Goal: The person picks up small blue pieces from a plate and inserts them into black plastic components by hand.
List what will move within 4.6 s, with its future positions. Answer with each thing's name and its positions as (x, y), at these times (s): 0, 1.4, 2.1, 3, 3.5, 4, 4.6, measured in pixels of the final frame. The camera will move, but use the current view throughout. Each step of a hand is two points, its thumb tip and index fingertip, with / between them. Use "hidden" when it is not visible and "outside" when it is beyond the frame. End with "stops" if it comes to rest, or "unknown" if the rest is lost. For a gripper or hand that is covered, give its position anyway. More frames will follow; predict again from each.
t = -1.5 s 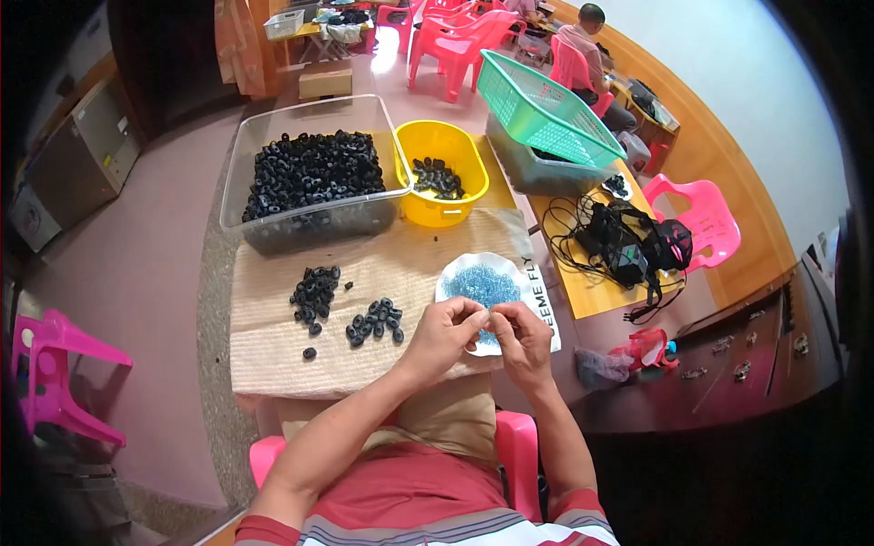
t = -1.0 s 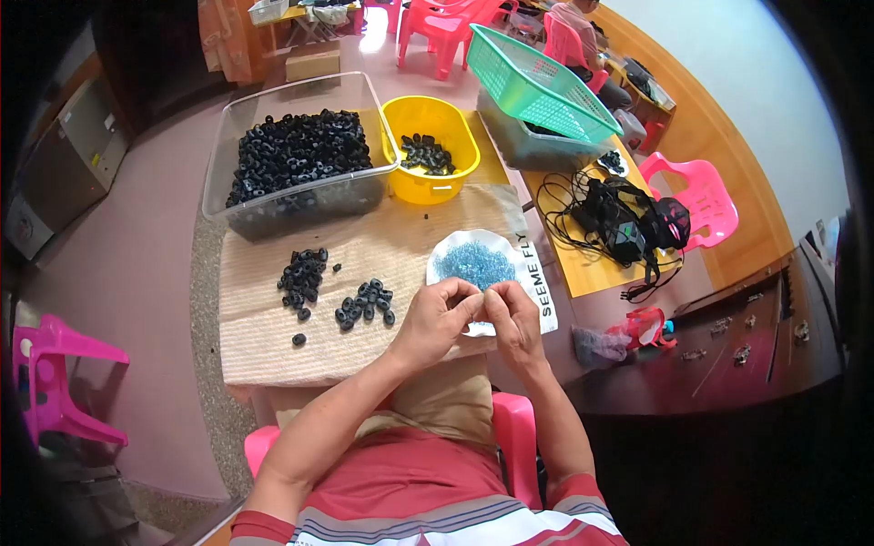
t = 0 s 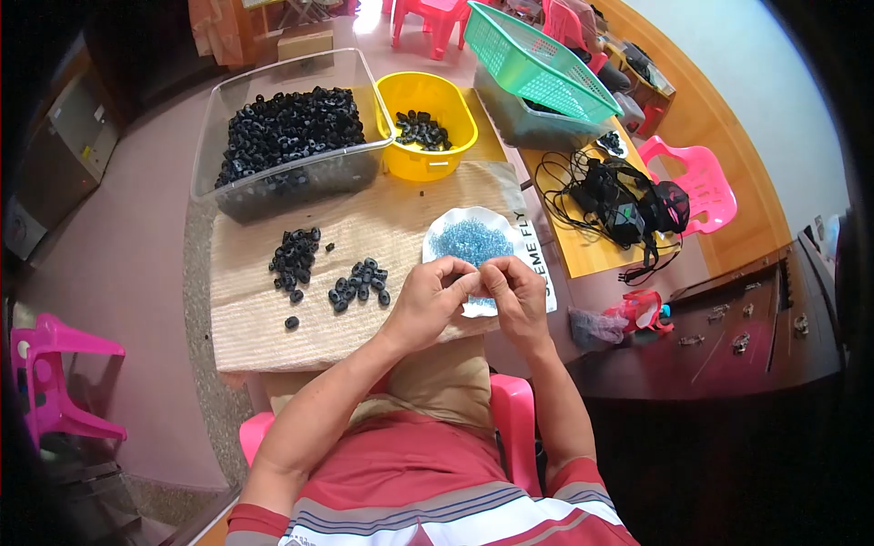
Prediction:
black oval plastic shell: hidden hidden hidden hidden hidden (427, 319) (401, 331)
small translucent blue piece: hidden hidden hidden (504, 249) (446, 302) hidden hidden
left hand: (476, 278)/(478, 279) (427, 288)/(423, 287) (427, 301)/(423, 301) (434, 310)/(436, 300) (443, 314)/(443, 305) (434, 325)/(433, 315) (414, 333)/(405, 324)
right hand: (486, 268)/(481, 274) (503, 236)/(506, 233) (502, 262)/(503, 254) (501, 257)/(503, 252) (450, 302)/(454, 293) (431, 311)/(437, 306) (401, 322)/(408, 314)

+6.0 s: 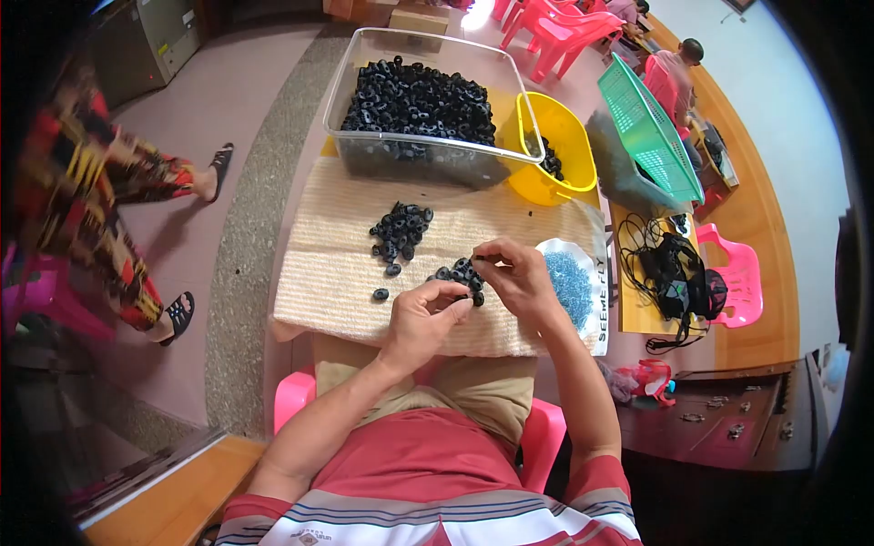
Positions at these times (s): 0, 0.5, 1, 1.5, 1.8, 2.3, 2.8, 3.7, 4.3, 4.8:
black oval plastic shell: (468, 296) (469, 298) (468, 304) (473, 308) (472, 313) (473, 320) (469, 316) (477, 312) (472, 312) (468, 313)
black plastic cap: (477, 258) (474, 284) (472, 297) (475, 304) (474, 310) (475, 317) (471, 315) hidden hidden hidden
left hand: (468, 305)/(469, 292) (466, 306)/(468, 292) (468, 310)/(467, 297) (470, 316)/(469, 304) (467, 317)/(466, 311) (473, 326)/(458, 325) (472, 325)/(457, 324) (474, 319)/(454, 318) stops
right hand: (478, 265)/(476, 253) (477, 290)/(475, 280) (476, 303)/(474, 293) (479, 312)/(480, 303) (480, 318)/(480, 310) (482, 322)/(480, 320) (479, 321)/(481, 318) (482, 327)/(483, 306) (471, 326)/(475, 308) (468, 325)/(478, 300)

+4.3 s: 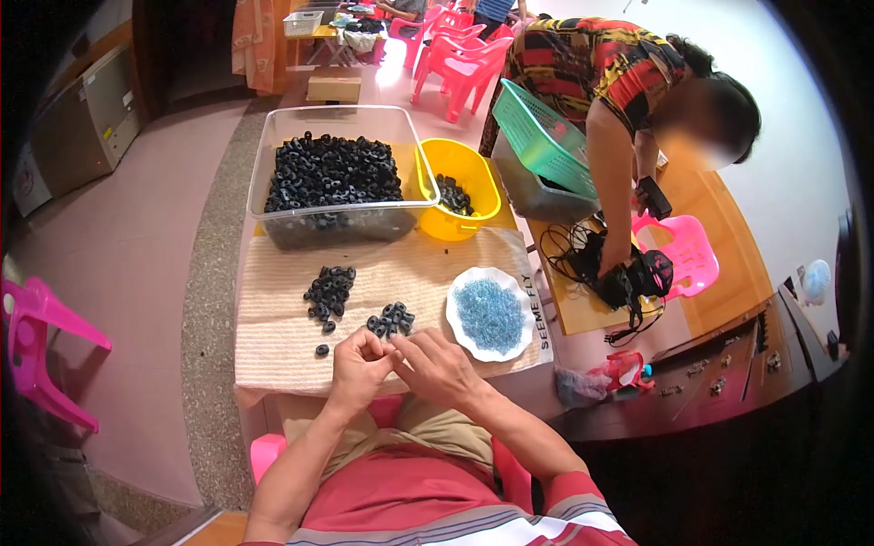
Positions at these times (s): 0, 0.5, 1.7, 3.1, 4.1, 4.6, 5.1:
left hand: (399, 351)/(380, 355) (399, 351)/(379, 355) (399, 347)/(391, 353) (320, 307)/(313, 315) (367, 322)/(366, 316) (379, 335)/(378, 331) (386, 340)/(382, 335)
right hand: (400, 361)/(397, 343) (397, 360)/(396, 336) (449, 240)/(453, 227) (383, 339)/(363, 327) (383, 334)/(374, 321) (389, 330)/(392, 320) (392, 331)/(395, 324)

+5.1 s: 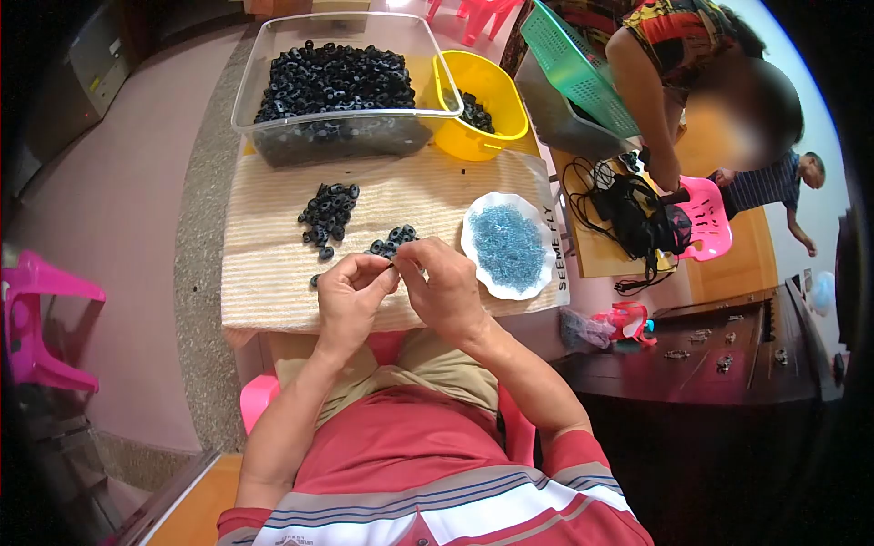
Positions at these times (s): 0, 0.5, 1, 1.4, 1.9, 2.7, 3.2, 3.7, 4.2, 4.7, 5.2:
black oval plastic shell: (392, 263) (400, 276) (402, 277) (402, 276) (411, 283) (414, 292) (414, 291) (417, 299) (415, 298) (415, 296) (406, 285)
left hand: (392, 270)/(388, 265) (406, 280)/(406, 270) (409, 285)/(405, 275) (409, 283)/(404, 275) (415, 291)/(413, 278) (422, 297)/(420, 289) (418, 298)/(423, 285) (423, 306)/(425, 294) (421, 302)/(421, 291) (420, 300)/(418, 290) (410, 289)/(409, 279)
right hand: (400, 260)/(405, 252) (408, 279)/(408, 264) (492, 231)/(501, 211) (495, 229)/(498, 219) (461, 262)/(460, 252) (418, 289)/(426, 288) (354, 246)/(337, 240) (332, 242)/(323, 240) (337, 244)/(333, 237) (342, 245)/(334, 240) (366, 228)/(358, 218)

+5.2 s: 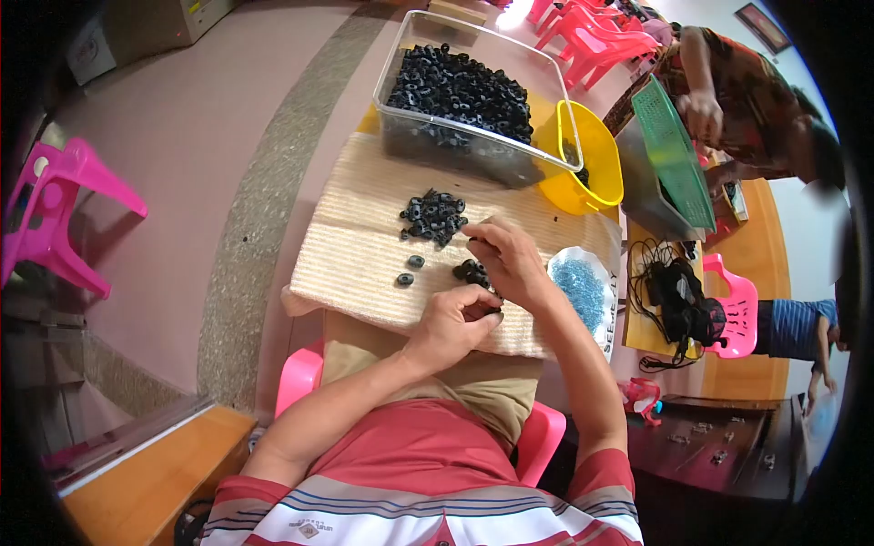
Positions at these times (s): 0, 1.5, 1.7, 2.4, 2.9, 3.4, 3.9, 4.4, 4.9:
black oval plastic shell: (494, 311) (494, 303) (493, 303) (495, 302) (493, 309) (494, 318) (496, 324) (497, 313) (568, 239)
black plastic cap: (474, 239) (498, 294) (499, 295) (499, 300) (494, 308) (495, 317) (497, 323) (545, 271) (586, 221)
left hand: (497, 316)/(498, 306) (496, 311)/(496, 298) (495, 311)/(495, 297) (495, 310)/(495, 299) (490, 315)/(487, 307) (488, 323)/(482, 317) (496, 328)/(484, 321) (498, 318)/(485, 310) (496, 315)/(480, 310)
right hand: (473, 246)/(469, 235) (502, 305)/(501, 295) (504, 303)/(503, 295) (504, 308)/(506, 300) (501, 314)/(502, 308) (502, 325)/(504, 321) (504, 327)/(504, 322) (501, 330)/(506, 308) (489, 321)/(499, 304)

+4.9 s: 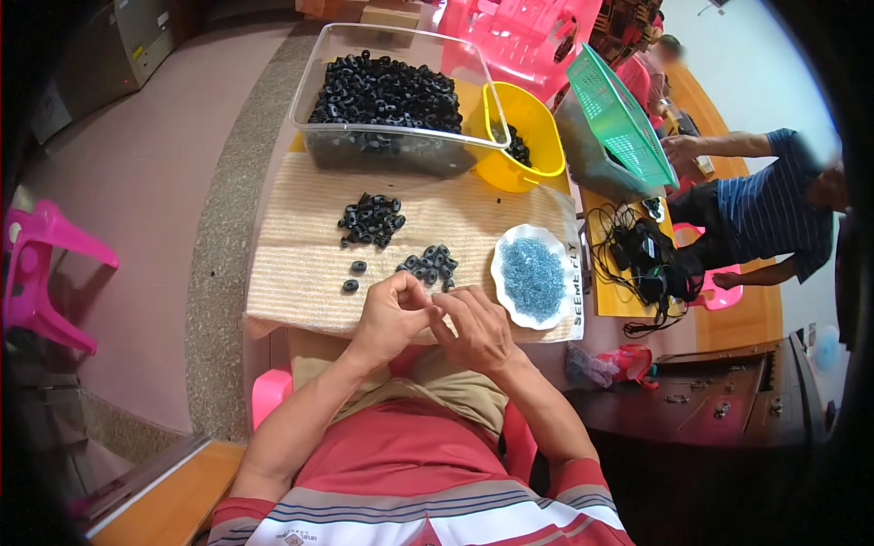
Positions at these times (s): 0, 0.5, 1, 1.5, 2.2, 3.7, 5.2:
black oval plastic shell: (502, 217) (549, 147) hidden hidden hidden hidden hidden
black plastic cap: (520, 196) (549, 147) hidden hidden hidden hidden hidden
black oval plastic shell: hidden hidden hidden (399, 230) (410, 248) (437, 288) (447, 302)
left hand: (441, 306)/(424, 303) (441, 300)/(433, 302) (435, 295)/(426, 298) (426, 284)/(417, 288) (403, 263)/(398, 255) (437, 296)/(438, 283) (448, 311)/(448, 298)
right hand: (436, 312)/(440, 294) (546, 164)/(555, 148) (406, 229)/(405, 210) (408, 236)/(401, 224) (412, 253)/(408, 241) (511, 247)/(509, 234) (497, 278)/(500, 274)

